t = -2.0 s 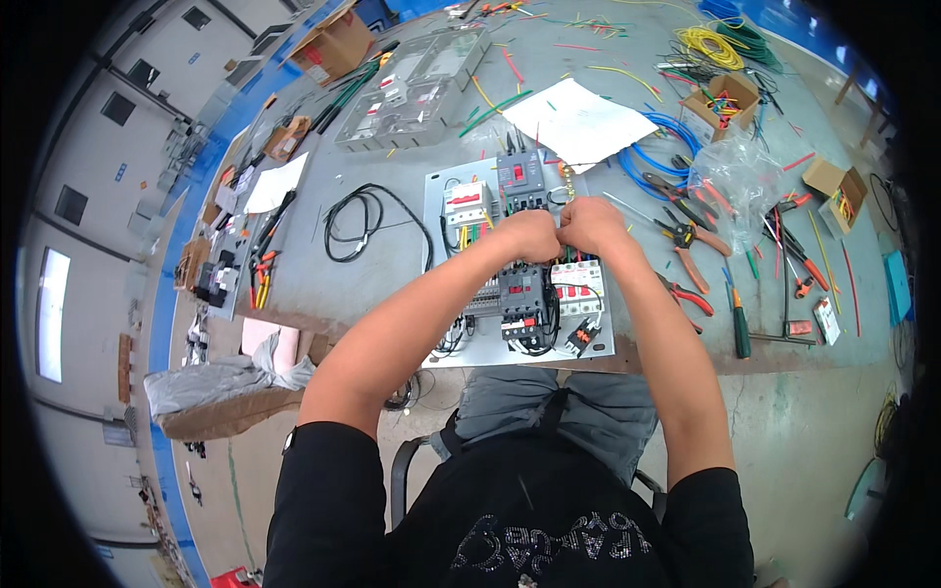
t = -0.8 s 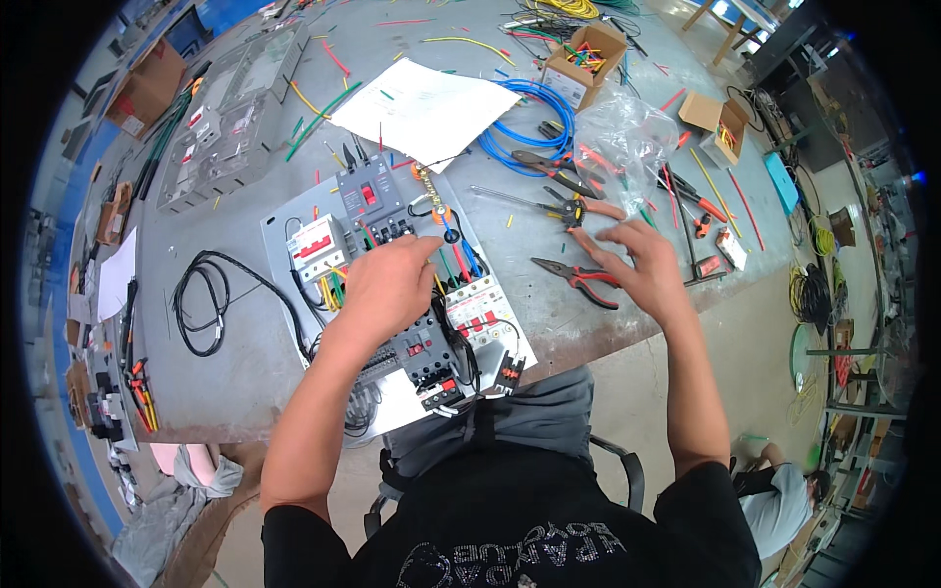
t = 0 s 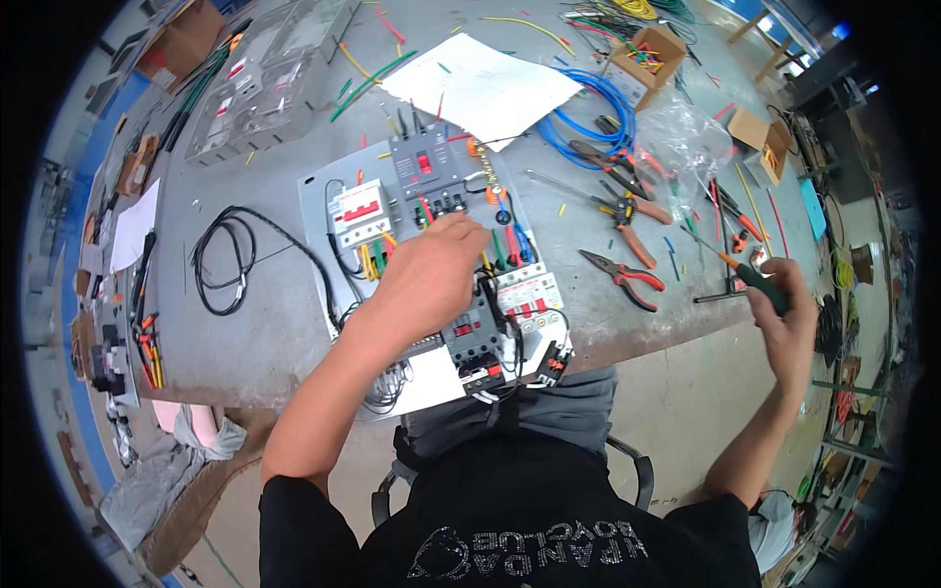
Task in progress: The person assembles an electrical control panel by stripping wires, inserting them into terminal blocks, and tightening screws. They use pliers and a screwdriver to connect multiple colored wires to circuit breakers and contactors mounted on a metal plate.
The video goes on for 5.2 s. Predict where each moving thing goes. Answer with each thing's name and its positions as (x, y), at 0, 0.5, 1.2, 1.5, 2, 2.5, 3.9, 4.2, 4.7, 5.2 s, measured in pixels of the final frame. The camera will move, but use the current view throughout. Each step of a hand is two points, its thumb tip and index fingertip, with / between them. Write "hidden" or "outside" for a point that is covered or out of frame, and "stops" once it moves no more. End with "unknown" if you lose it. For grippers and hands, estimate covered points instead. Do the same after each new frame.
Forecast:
green-handled screwdriver: (738, 268) (548, 277) (520, 270) (502, 272) (499, 272) (494, 281) (495, 268) (499, 281) (502, 269) (495, 274)
left hand: (460, 257)/(481, 238) (456, 261)/(476, 255) (459, 266)/(478, 258) (460, 267)/(475, 262) (467, 266)/(473, 268) (476, 270)/(482, 266) (484, 270)/(487, 262) (476, 271)/(483, 271) stops
right hand: (750, 292)/(755, 279) (600, 296)/(585, 266) (566, 288)/(550, 265) (539, 304)/(537, 271) (539, 289)/(532, 253) (537, 300)/(528, 258) (537, 285)/(533, 238) (521, 305)/(531, 253) (524, 282)/(546, 239) (527, 289)/(532, 243)

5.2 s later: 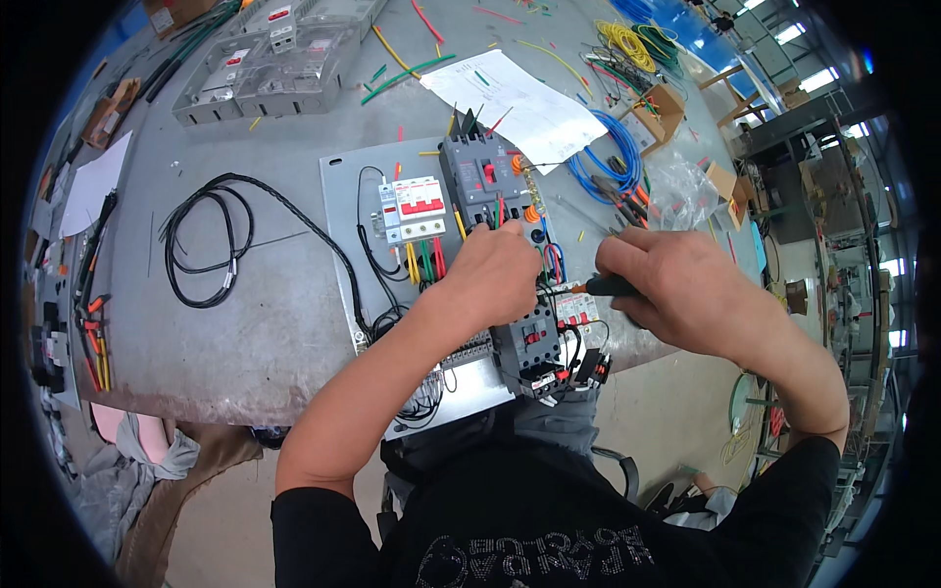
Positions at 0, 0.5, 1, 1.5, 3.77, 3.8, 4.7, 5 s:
right hand: (610, 302)/(624, 265) (614, 310)/(633, 274) (608, 310)/(621, 272) (604, 304)/(623, 266) (586, 305)/(596, 270) (591, 305)/(600, 272) (618, 312)/(614, 296) (612, 307)/(615, 304)

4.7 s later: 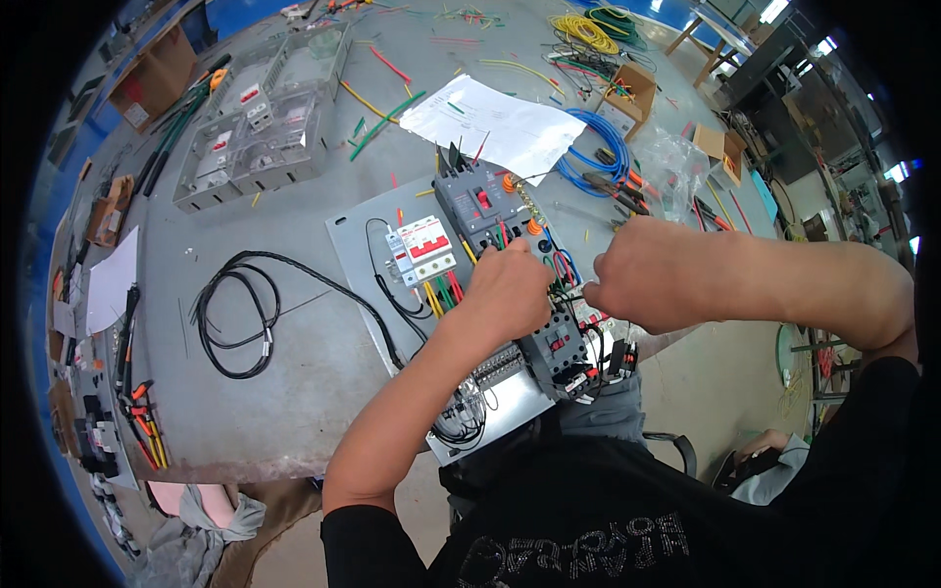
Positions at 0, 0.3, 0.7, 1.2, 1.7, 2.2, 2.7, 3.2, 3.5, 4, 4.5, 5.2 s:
green-handled screwdriver: (587, 294) (600, 293) (606, 283) (633, 285) (601, 284) (602, 283) (604, 282) stops
left hand: (529, 292)/(539, 289) (533, 302)/(536, 296) (533, 295)/(536, 289) (529, 279)/(542, 263) (522, 282)/(543, 267) (520, 284)/(550, 274) (522, 286)/(545, 271) (527, 288)/(547, 274) (529, 295)/(543, 279) stops
right hand: (632, 303)/(625, 289) (623, 301)/(627, 297) (615, 294)/(614, 288) (654, 298)/(638, 285) (630, 295)/(608, 284) (608, 281)/(596, 253) (612, 296)/(624, 262) (625, 288)/(636, 256) (631, 293)/(628, 255) (629, 294)/(635, 255) (624, 292)/(630, 251) (632, 285)/(631, 247)

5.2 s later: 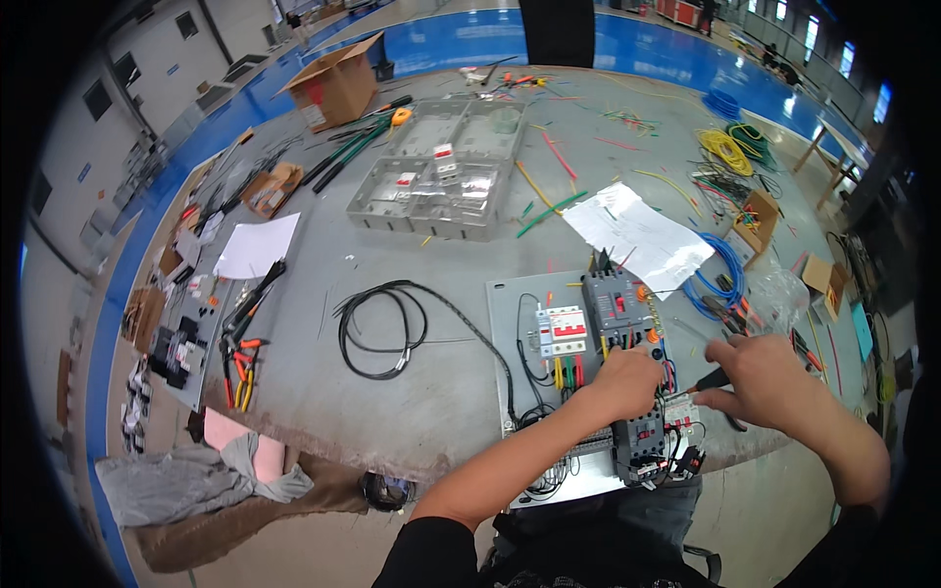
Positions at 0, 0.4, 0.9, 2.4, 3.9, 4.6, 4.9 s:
right hand: (717, 397)/(724, 365) (707, 403)/(724, 366) (713, 400)/(724, 366) (694, 407)/(716, 380) (708, 400)/(707, 381) (716, 401)/(714, 382) (717, 409)/(718, 390)

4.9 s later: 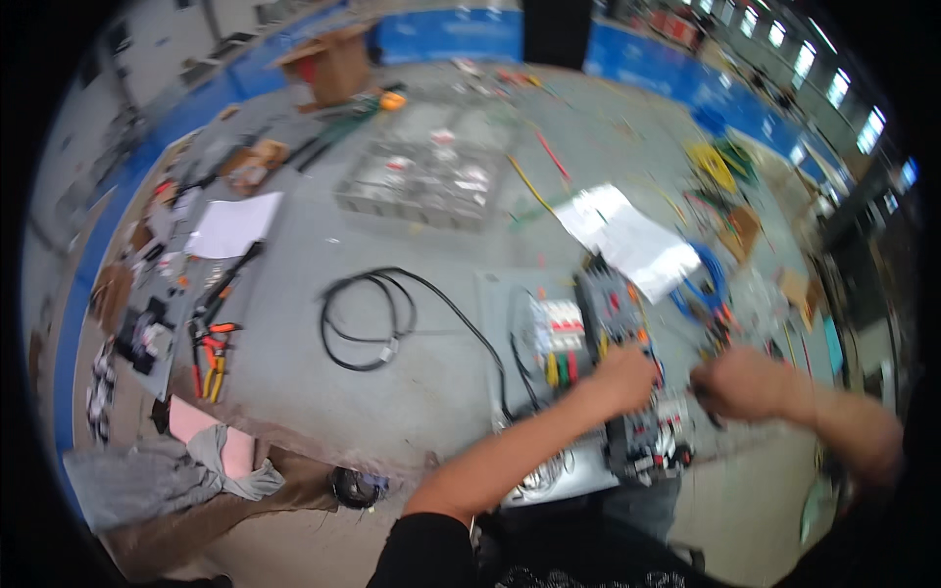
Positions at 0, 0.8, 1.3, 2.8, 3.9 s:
green-handled screwdriver: (694, 387) (685, 389) (670, 389) (705, 388) (695, 382)
right hand: (701, 402)/(701, 385) (690, 391)/(689, 392) (704, 408)/(690, 401) (717, 397)/(708, 389) (712, 391)/(708, 373)

